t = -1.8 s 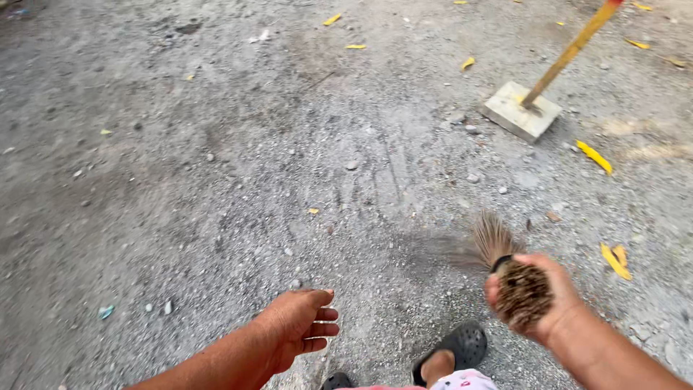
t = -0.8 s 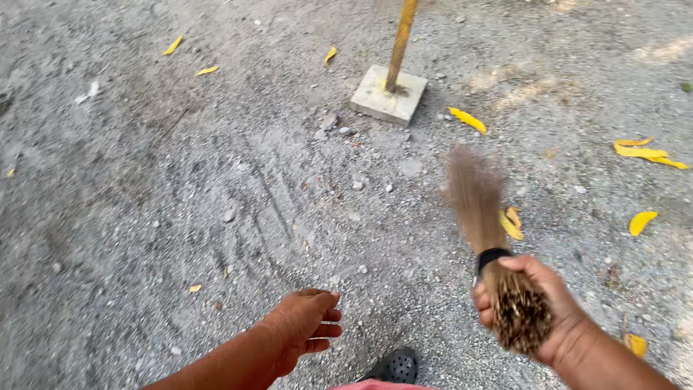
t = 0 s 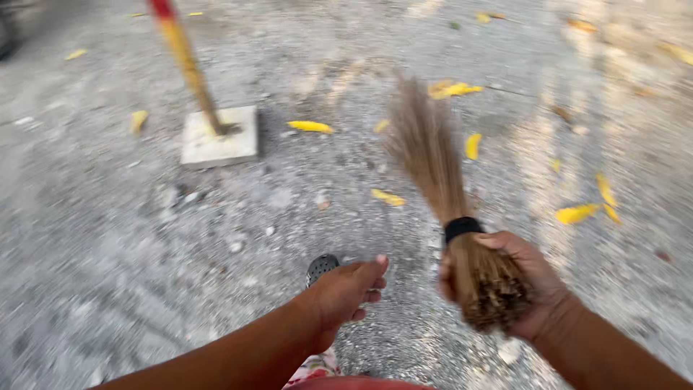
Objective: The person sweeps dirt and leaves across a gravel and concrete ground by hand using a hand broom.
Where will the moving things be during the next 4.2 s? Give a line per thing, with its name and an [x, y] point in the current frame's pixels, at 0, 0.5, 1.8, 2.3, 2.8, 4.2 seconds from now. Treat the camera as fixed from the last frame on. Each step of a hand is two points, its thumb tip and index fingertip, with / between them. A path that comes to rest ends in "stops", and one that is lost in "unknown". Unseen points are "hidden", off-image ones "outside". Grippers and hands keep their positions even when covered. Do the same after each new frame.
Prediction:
stick hand broom with black band: [459, 222] [508, 342] [582, 218] [668, 284] outside [692, 201]
left hand: [381, 258]/[383, 274] [531, 336]/[505, 366] [604, 241]/[584, 262] [684, 297]/[678, 314] outside outside
right hand: [482, 242]/[453, 253] [523, 324]/[488, 318] [625, 251]/[567, 242] outside/[657, 264] outside outside

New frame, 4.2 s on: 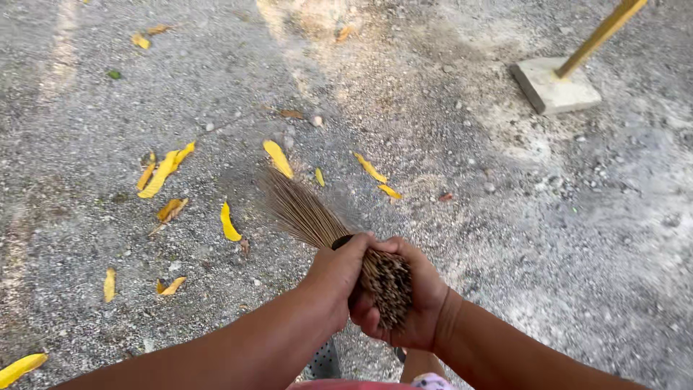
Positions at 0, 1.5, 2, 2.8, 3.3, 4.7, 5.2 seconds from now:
stick hand broom with black band: [342, 243] [403, 134] [341, 71] [276, 50] [297, 107] [200, 93] [198, 160]
left hand: [371, 238]/[373, 252] [403, 128]/[411, 144] [363, 59]/[368, 82] [286, 43]/[290, 65] [268, 110]/[293, 100] [203, 85]/[229, 84] [181, 161]/[203, 151]
right hand: [378, 241]/[355, 272] [406, 115]/[390, 132] [375, 64]/[363, 88] [293, 32]/[292, 63] [278, 80]/[298, 78] [214, 83]/[229, 102] [178, 148]/[202, 157]

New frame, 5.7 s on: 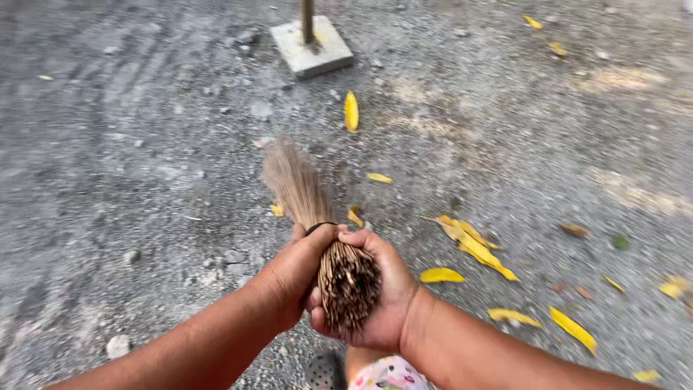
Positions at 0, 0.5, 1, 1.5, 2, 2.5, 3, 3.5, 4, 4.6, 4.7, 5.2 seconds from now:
stick hand broom with black band: [319, 230] [398, 203] [363, 191] [383, 130] [312, 135] [328, 90] [476, 116] [438, 125] [533, 116] [542, 130] [552, 132] [446, 201]
long bright yellow leaf: [351, 110] [351, 110] [351, 110] [351, 110] [351, 110] [369, 103] [490, 118] [636, 162] stops
left hand: [337, 227]/[334, 228] [378, 201]/[392, 224] [369, 183]/[379, 202] [390, 135]/[396, 145] [326, 130]/[330, 148] [339, 86]/[352, 114] [476, 124]/[466, 146] [451, 128]/[446, 148] [536, 119]/[530, 138] [541, 140]/[519, 162] [554, 135]/[531, 166] [463, 215]/[422, 210]
right hand: [350, 235]/[324, 260] [377, 197]/[354, 210] [372, 180]/[358, 195] [399, 131]/[375, 143] [322, 119]/[303, 128] [345, 85]/[327, 97] [471, 104]/[442, 107] [458, 117]/[437, 121] [539, 114]/[512, 115] [549, 117]/[527, 114] [555, 115]/[530, 117] [447, 203]/[439, 186]

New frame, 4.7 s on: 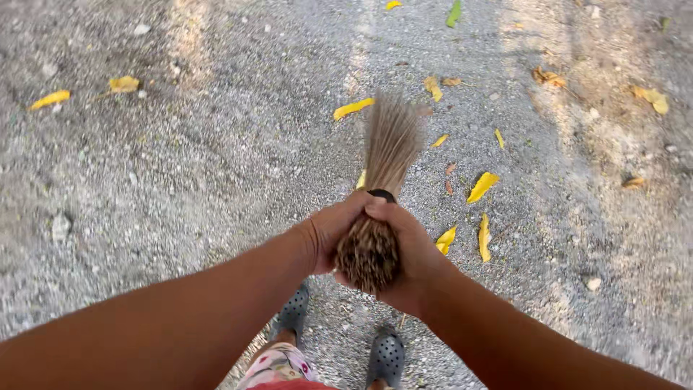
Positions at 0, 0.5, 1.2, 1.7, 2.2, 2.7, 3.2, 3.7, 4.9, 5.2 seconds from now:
stick hand broom with black band: [379, 197] [463, 342] [433, 259] [357, 222] [497, 344] [464, 280] outside [508, 265] [630, 342] [586, 333]
left hand: [383, 196]/[400, 219] [486, 329]/[470, 371] [449, 261]/[443, 250] [375, 218]/[374, 234] [395, 263]/[388, 256] [448, 284]/[441, 301] [496, 299]/[471, 307] [504, 267]/[486, 298] [606, 292]/[567, 302] [548, 232]/[513, 242]
right hand: [378, 202]/[354, 214] [482, 355]/[443, 347] [447, 285]/[407, 285] [374, 221]/[344, 232] [491, 356]/[472, 354] [492, 295]/[465, 290] outside [538, 284]/[499, 281] [658, 372]/[608, 359] [610, 323]/[584, 320]

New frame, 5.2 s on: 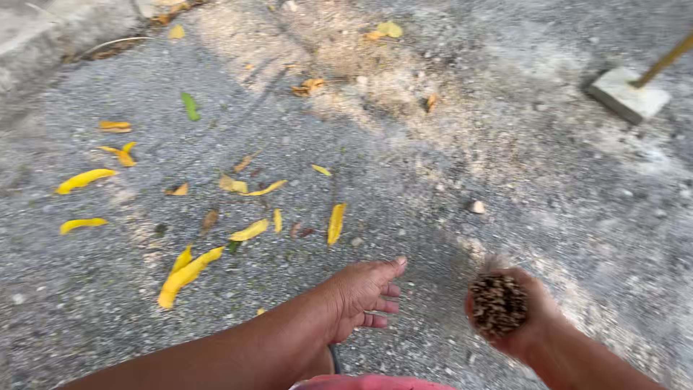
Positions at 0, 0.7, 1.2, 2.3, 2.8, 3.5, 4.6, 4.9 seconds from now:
stick hand broom with black band: [495, 292] [454, 222] [361, 207] [414, 128] [483, 146] [480, 108] [523, 114] [393, 74]
left hand: [404, 262]/[396, 272] [346, 210]/[350, 232] [359, 195]/[371, 224] [406, 131]/[408, 152] [400, 127]/[397, 145] [371, 104]/[371, 117] [417, 87]/[400, 98] [399, 83]/[399, 101]
right hand: [498, 272]/[486, 280] [458, 217]/[441, 241] [378, 194]/[361, 220] [437, 124]/[417, 149] [487, 132]/[481, 148] [483, 99]/[477, 119] [532, 100]/[519, 107] [405, 67]/[398, 88]

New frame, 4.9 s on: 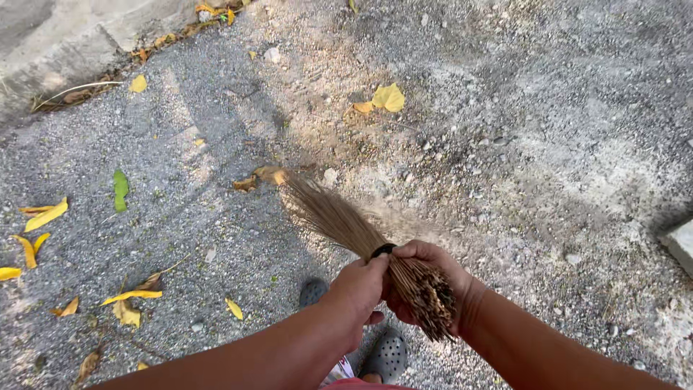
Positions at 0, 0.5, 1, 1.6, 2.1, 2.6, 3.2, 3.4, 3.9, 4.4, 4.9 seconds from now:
stick hand broom with black band: [377, 251] [553, 244] [402, 186] [689, 352] [515, 203] [532, 180] [443, 125] [455, 102] [361, 68] [385, 69] [364, 20]
heart-shaped yellow leaf: [389, 97] [389, 97] [389, 97] [389, 97] [389, 97] [389, 97] [389, 97] [389, 97] [389, 97] [389, 97] [196, 59]
left hand: [386, 259]/[388, 268] [415, 225]/[404, 224] [399, 185]/[396, 202] [500, 205]/[488, 216] [502, 194]/[478, 196] [419, 184]/[415, 198] [349, 122]/[350, 143] [349, 122]/[352, 142] [346, 78]/[353, 103] [343, 59]/[348, 83] [318, 17]/[329, 46]
right hand: [397, 245]/[381, 275] [558, 231]/[541, 249] [433, 189]/[406, 210] outside/[679, 343] [557, 218]/[525, 245] [540, 165]/[527, 181] [459, 117]/[447, 145] [458, 86]/[453, 99] [385, 55]/[375, 81] [381, 58]/[380, 73] [373, 10]/[370, 36]

